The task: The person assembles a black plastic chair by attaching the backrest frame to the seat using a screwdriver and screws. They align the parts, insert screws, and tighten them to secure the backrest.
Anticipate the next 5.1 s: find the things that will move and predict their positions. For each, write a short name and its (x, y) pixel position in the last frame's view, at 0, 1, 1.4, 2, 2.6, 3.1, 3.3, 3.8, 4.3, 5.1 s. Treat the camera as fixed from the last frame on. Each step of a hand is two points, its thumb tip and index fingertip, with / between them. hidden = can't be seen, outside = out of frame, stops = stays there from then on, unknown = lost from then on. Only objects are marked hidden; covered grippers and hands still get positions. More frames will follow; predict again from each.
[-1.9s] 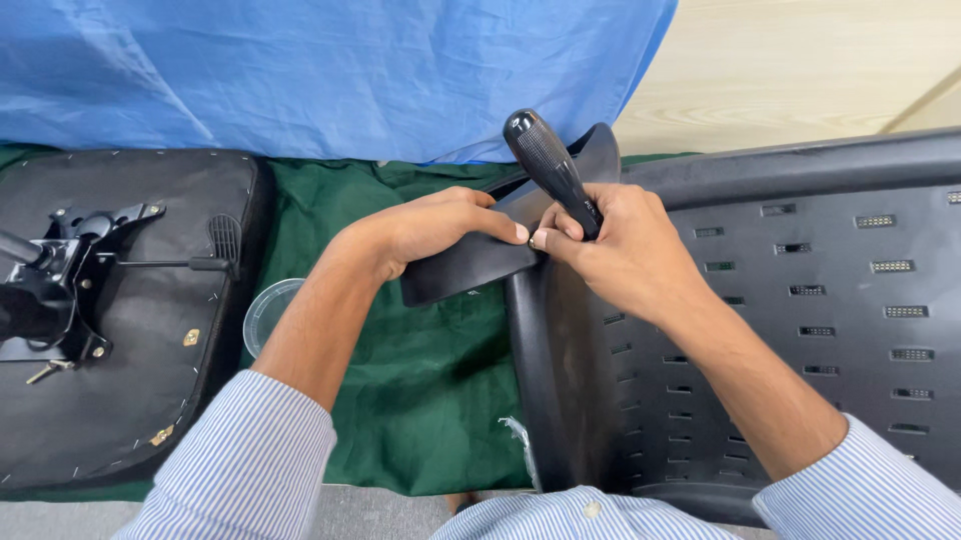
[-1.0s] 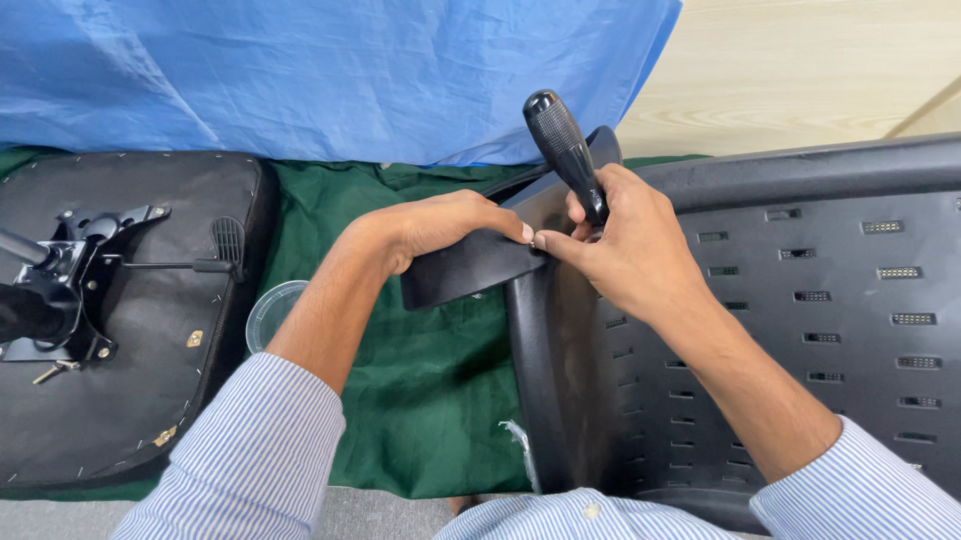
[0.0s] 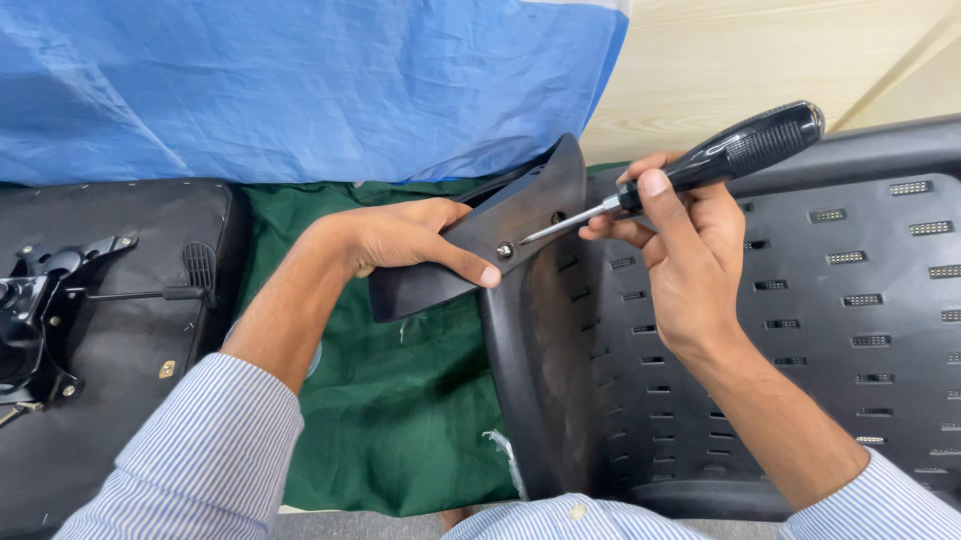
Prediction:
black-handled screwdriver: (706, 165) (528, 207) (525, 168) (525, 187) (553, 163) (518, 259) (538, 267) (441, 316) (569, 244) (578, 244)
curved black plastic chair bracket: (483, 245) (462, 246) (467, 243) (465, 242) (468, 236) (464, 234) (467, 238) (476, 227) (471, 239) (478, 232)
left hand: (490, 283)/(491, 253) (487, 276)/(483, 223) (485, 276)/(485, 239) (483, 273)/(483, 231) (486, 274)/(486, 238) (484, 268)/(491, 240) (490, 272)/(490, 247) (474, 275)/(491, 239) (484, 276)/(484, 246) (494, 273)/(488, 195)
right hand: (652, 178)/(631, 175) (494, 244)/(493, 213) (506, 231)/(484, 211) (465, 253)/(509, 223) (512, 226)/(501, 213) (485, 277)/(482, 245) (495, 287)/(499, 258) (477, 313)/(457, 271) (503, 276)/(508, 252) (501, 269)/(556, 237)

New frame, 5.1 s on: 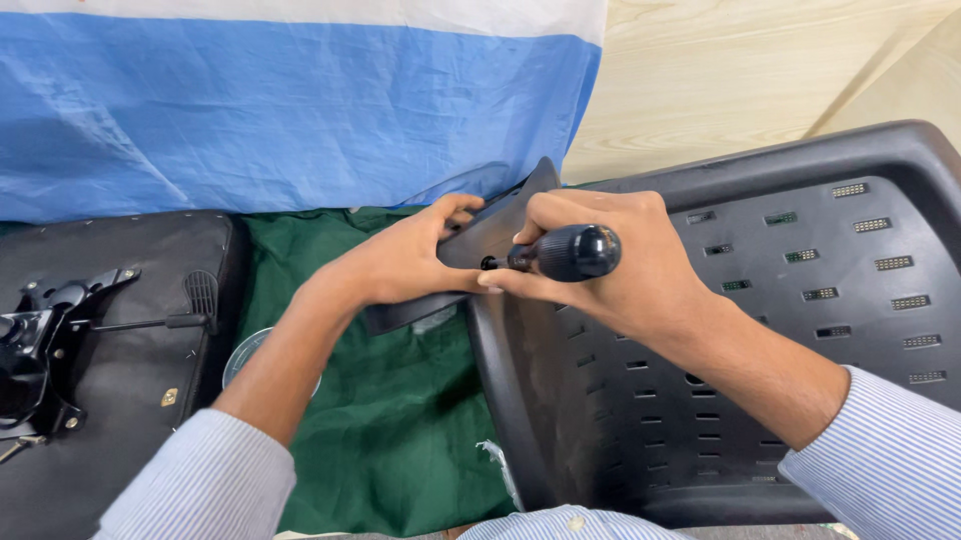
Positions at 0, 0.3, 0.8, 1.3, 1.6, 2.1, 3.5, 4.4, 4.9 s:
black-handled screwdriver: (568, 253) (547, 231) (525, 251) (565, 225) (550, 236) (542, 228) (550, 290) (542, 298) (571, 303)
curved black plastic chair bracket: (473, 247) (468, 251) (460, 260) (468, 270) (467, 270) (462, 275) (462, 273) (441, 294) (468, 277)
left hand: (490, 286)/(481, 213) (494, 269)/(497, 244) (489, 272)/(494, 246) (486, 236)/(468, 255) (494, 237)/(477, 262) (491, 238)/(491, 259) (500, 241)/(480, 261) (495, 250)/(474, 247) (503, 242)/(481, 257)
right hand: (496, 280)/(546, 248) (487, 273)/(519, 228) (538, 267)/(489, 223) (519, 247)/(545, 205) (553, 235)/(507, 237) (507, 255)/(514, 225) (521, 329)/(550, 337) (505, 345)/(546, 351) (514, 296)/(542, 348)

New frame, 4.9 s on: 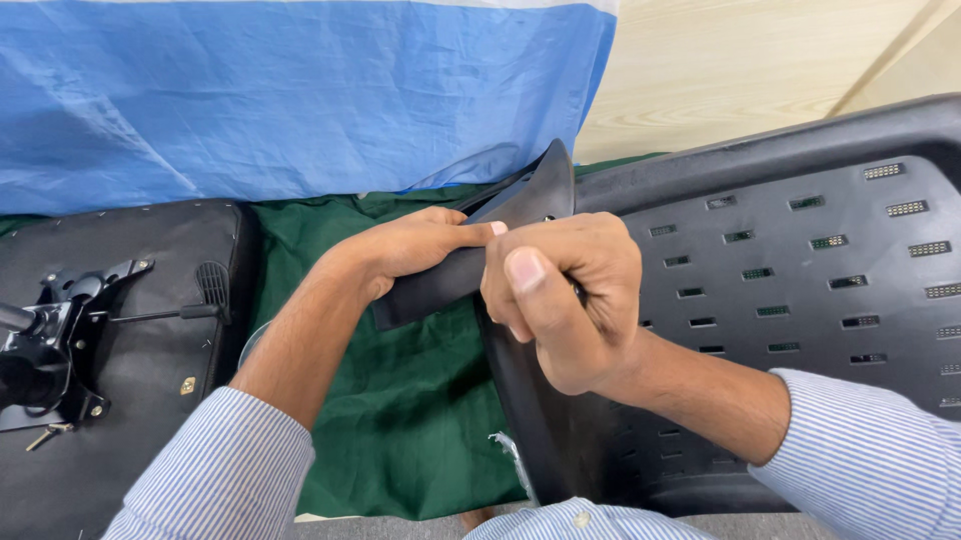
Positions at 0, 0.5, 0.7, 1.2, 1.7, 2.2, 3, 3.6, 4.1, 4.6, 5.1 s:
black-handled screwdriver: (569, 288) (535, 322) (517, 321) (513, 350) (503, 337) (530, 317) (515, 353) (506, 251) (536, 212) (533, 255) (554, 217)
curved black plastic chair bracket: (470, 264) (451, 264) (455, 264) (480, 254) (457, 259) (472, 255) (480, 253) (441, 292) (472, 261) (486, 269) (482, 244)
left hand: (504, 227)/(484, 243) (496, 227)/(485, 247) (492, 228)/(482, 236) (505, 226)/(489, 245) (498, 227)/(489, 250) (498, 226)/(487, 251) (503, 227)/(489, 245) (490, 241)/(480, 236) (500, 285)/(490, 206) (505, 291)/(476, 237) (507, 284)/(479, 208)
right hand: (508, 282)/(541, 335) (527, 362)/(545, 370) (498, 359)/(550, 345) (487, 369)/(509, 374) (467, 380)/(536, 365) (505, 342)/(527, 351) (453, 338)/(505, 368) (553, 268)/(555, 302) (529, 250)/(547, 279) (542, 279)/(559, 306) (531, 183)/(567, 262)

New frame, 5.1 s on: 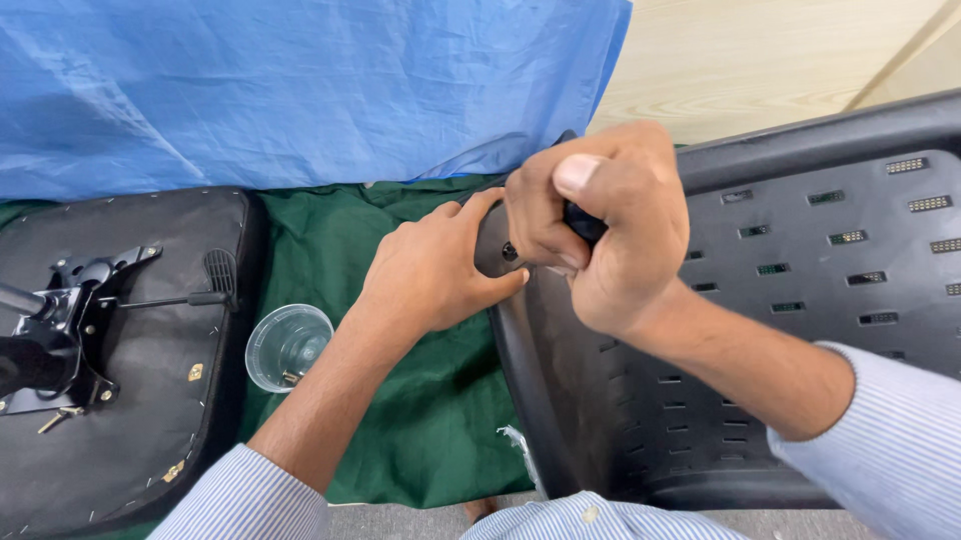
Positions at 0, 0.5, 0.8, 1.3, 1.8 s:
black-handled screwdriver: (581, 222) (555, 246) (567, 315) (574, 361) (525, 265)
curved black plastic chair bracket: (494, 240) (513, 235) (491, 233) (506, 234) (439, 296)
left hand: (519, 282)/(491, 203) (503, 274)/(485, 227) (507, 283)/(496, 187) (522, 279)/(496, 187) (505, 277)/(489, 235)
right hand: (560, 187)/(592, 268) (509, 272)/(536, 301) (527, 312)/(596, 324) (550, 337)/(578, 378) (467, 311)/(559, 332)

